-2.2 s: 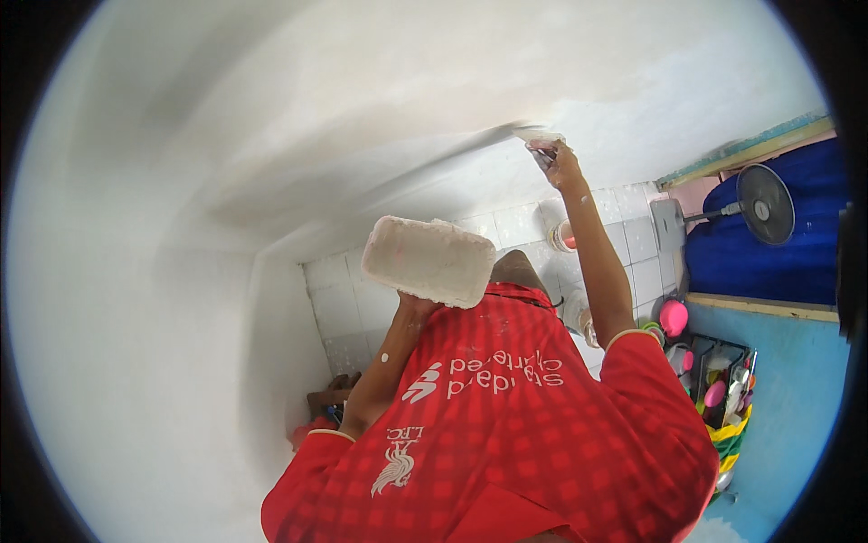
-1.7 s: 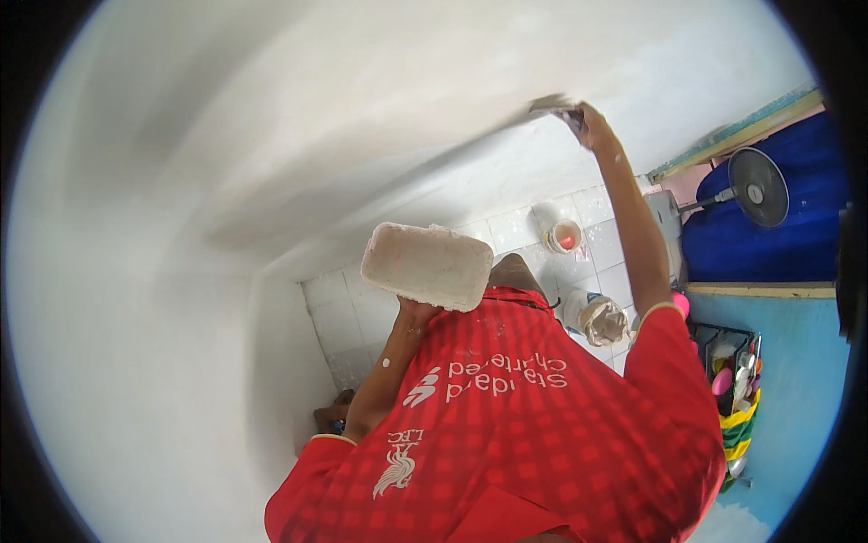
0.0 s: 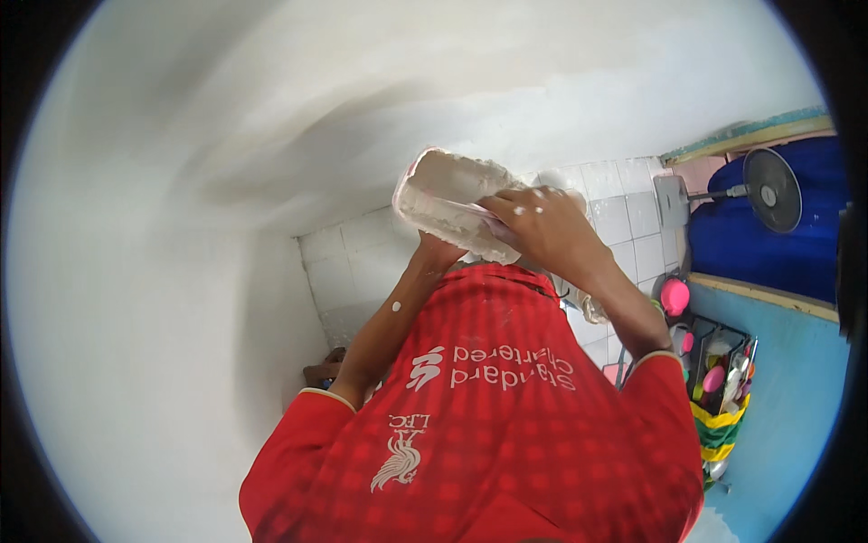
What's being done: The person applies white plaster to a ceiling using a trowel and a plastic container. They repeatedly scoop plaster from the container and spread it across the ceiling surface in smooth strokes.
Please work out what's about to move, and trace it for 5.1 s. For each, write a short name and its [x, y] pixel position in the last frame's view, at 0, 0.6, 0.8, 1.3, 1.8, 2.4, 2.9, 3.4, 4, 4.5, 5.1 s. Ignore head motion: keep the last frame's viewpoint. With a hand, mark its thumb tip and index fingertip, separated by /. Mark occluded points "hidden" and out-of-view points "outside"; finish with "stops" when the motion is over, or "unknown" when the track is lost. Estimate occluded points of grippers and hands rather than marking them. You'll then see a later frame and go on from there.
rectangular plastic plaster container: [454, 197] [451, 200] [449, 210] [473, 198] [475, 199] [491, 207] [481, 209] [473, 217] [496, 222] [455, 224] [468, 235]
pink-handled plaster trowel: [472, 212] [459, 218] [480, 198] [520, 186] [543, 180] [616, 148] [618, 122] [616, 66] [638, 93] [520, 123] [465, 125]
left hand: [427, 185]/[464, 168] [424, 188]/[470, 176] [415, 188]/[463, 170] [439, 177]/[481, 160] [433, 180]/[483, 158] [444, 183]/[487, 165] [438, 192]/[483, 171] [419, 212]/[466, 187] [440, 196]/[496, 175] [405, 215]/[450, 186] [415, 220]/[464, 191]
right hand: [495, 227]/[492, 209] [480, 228]/[473, 205] [510, 200]/[505, 184] [554, 198]/[550, 180] [573, 184]/[566, 173] [643, 162]/[627, 151] [637, 131]/[622, 125] [624, 63]/[617, 59] [630, 104]/[638, 100] [528, 139]/[522, 133] [482, 135]/[479, 127]

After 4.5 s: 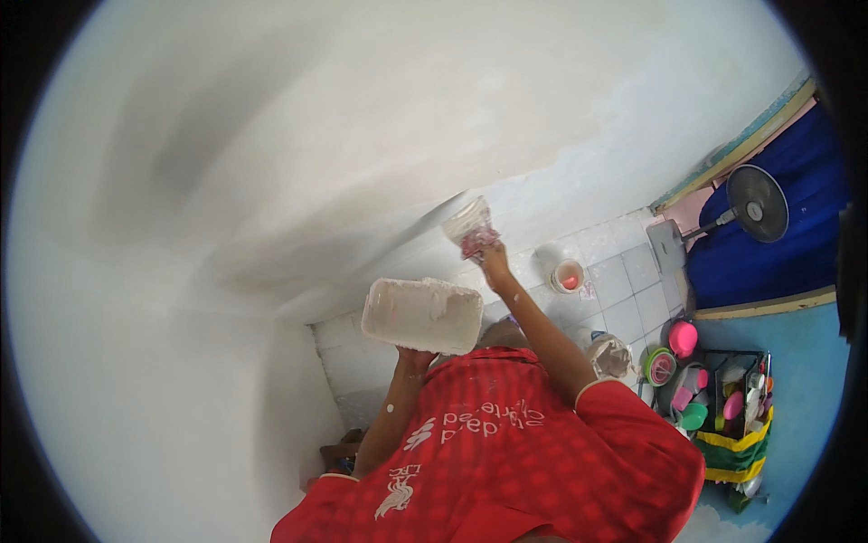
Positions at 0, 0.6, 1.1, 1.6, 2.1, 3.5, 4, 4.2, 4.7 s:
rectangular plastic plaster container: [422, 315] [430, 323] [407, 336] hidden hidden hidden hidden hidden [574, 242]
pink-handled plaster trowel: [471, 227] [429, 235] [504, 253] [627, 140] [726, 147] [675, 136] [721, 135] [693, 138] [623, 164]
left hand: [386, 311]/[416, 288] [392, 315]/[424, 292] [375, 334]/[404, 309] unknown
right hand: [478, 239]/[473, 235] [442, 242]/[441, 234] [515, 259]/[510, 254] [636, 138]/[630, 137] [726, 151]/[724, 148] [680, 136]/[676, 135] [725, 138]/[718, 136] [693, 145]/[693, 145] [626, 176]/[625, 176]

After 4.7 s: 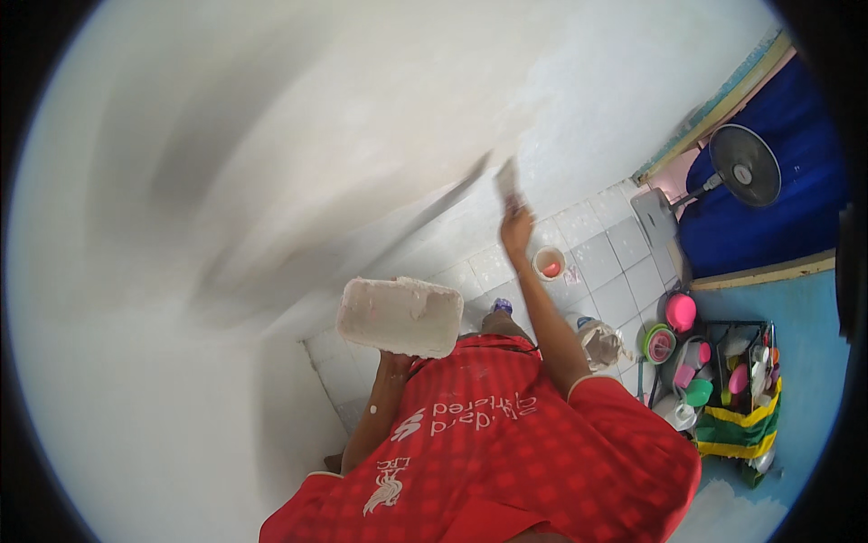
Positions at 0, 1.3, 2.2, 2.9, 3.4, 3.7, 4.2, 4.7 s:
rectangular plastic plaster container: [399, 316] [431, 330] [625, 207] [578, 240] [569, 248] [572, 244] [580, 240] [589, 238]
pink-handled plaster trowel: [509, 183] [552, 191] [602, 132] [607, 219] [595, 245] [599, 251] [611, 201] [629, 175]
left hand: [376, 304]/[399, 285] [398, 317]/[431, 295] [604, 203]/[617, 183] [565, 236]/[574, 219] [588, 246]/[573, 231] [585, 249]/[578, 228] [560, 240]/[572, 216] [588, 237]/[581, 218]
right hand: [511, 200]/[515, 197] [562, 190]/[555, 187] [600, 140]/[608, 131] [630, 219]/[622, 212] [605, 250]/[594, 245] [608, 250]/[599, 246] [625, 198]/[618, 196] [642, 179]/[632, 176]

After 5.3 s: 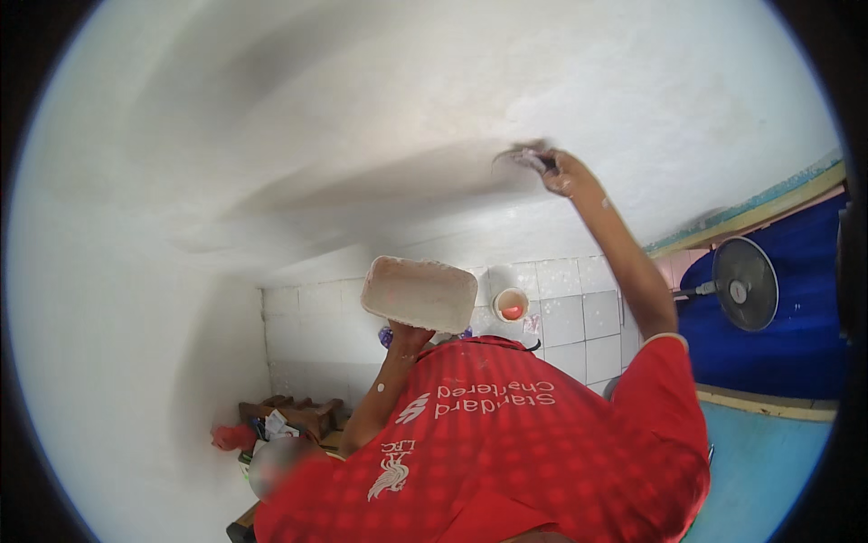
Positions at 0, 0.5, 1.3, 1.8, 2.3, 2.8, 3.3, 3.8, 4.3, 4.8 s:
rectangular plastic plaster container: hidden hidden [276, 273] [268, 286] [304, 270] [399, 251] [455, 238] [495, 246] [503, 256] [489, 270]
pink-handled plaster trowel: [528, 159] [592, 195] [380, 222] [432, 220] [514, 149] [477, 181] [523, 203] [570, 191] [646, 194] [490, 212]
right hand: [537, 152]/[528, 151] [588, 204]/[583, 203] [382, 233]/[383, 228] [438, 223]/[435, 219] [520, 165]/[516, 162] [474, 186]/[489, 177] [526, 212]/[522, 210] [577, 192]/[576, 189] [642, 200]/[639, 195] [495, 223]/[492, 218]

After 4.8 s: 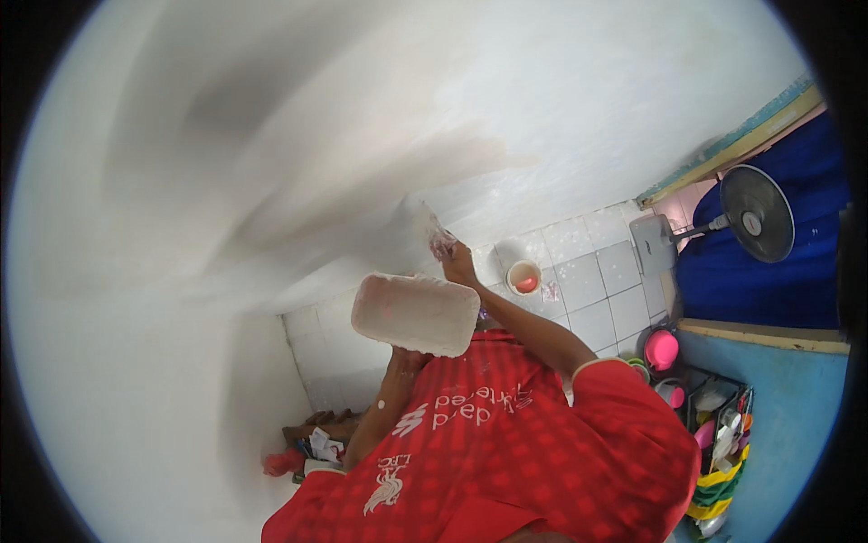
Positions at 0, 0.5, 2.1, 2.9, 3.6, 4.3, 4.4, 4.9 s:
rectangular plastic plaster container: [415, 314] [393, 333] [403, 323] [392, 321] [298, 365] [346, 369] [344, 375] [362, 385]
pink-handled plaster trowel: [433, 229] [523, 209] [493, 218] [581, 151] [325, 263] [485, 250] [501, 242] [538, 162]
left hand: [389, 300]/[416, 285] [371, 324]/[400, 304] [381, 307]/[406, 300] [372, 307]/[394, 298] [283, 348]/[300, 341] [317, 350]/[345, 339] [314, 358]/[343, 345] [337, 368]/[363, 359]
right hand: [439, 242]/[438, 235] [529, 214]/[522, 207] [495, 228]/[491, 224] [571, 170]/[570, 156] [336, 274]/[334, 263] [493, 256]/[488, 250] [506, 247]/[502, 240] [553, 168]/[546, 168]

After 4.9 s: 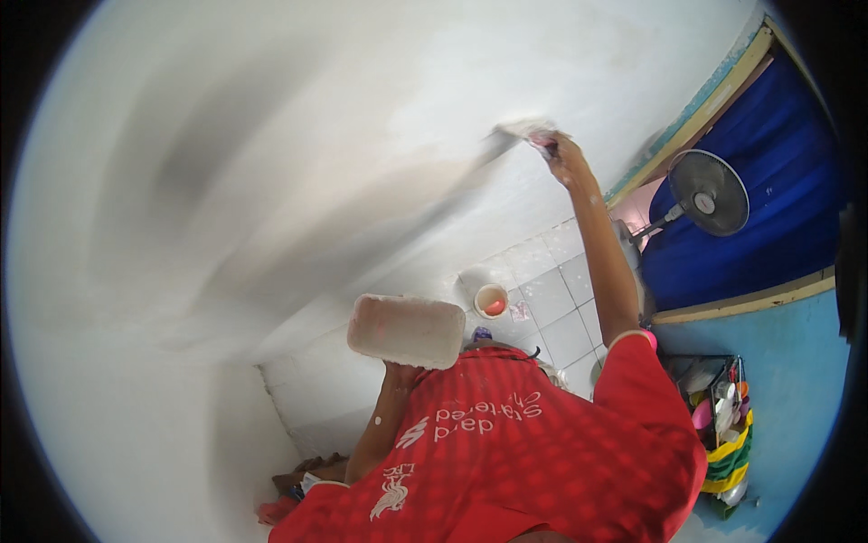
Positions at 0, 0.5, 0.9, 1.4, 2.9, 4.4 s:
rectangular plastic plaster container: [407, 331] [556, 267] [562, 261] [559, 280] [566, 271] [568, 264]
pink-handled plaster trowel: [533, 133] [558, 159] [542, 210] [617, 202] [597, 224] [615, 155]
left hand: [379, 318]/[408, 301] [538, 255]/[556, 239] [543, 251]/[555, 236] [564, 274]/[567, 265] [572, 266]/[560, 250] [567, 266]/[556, 251]
right hand: [545, 136]/[540, 138] [553, 169]/[564, 156] [552, 210]/[545, 214] [629, 212]/[621, 207] [611, 222]/[601, 217] [615, 161]/[618, 157]

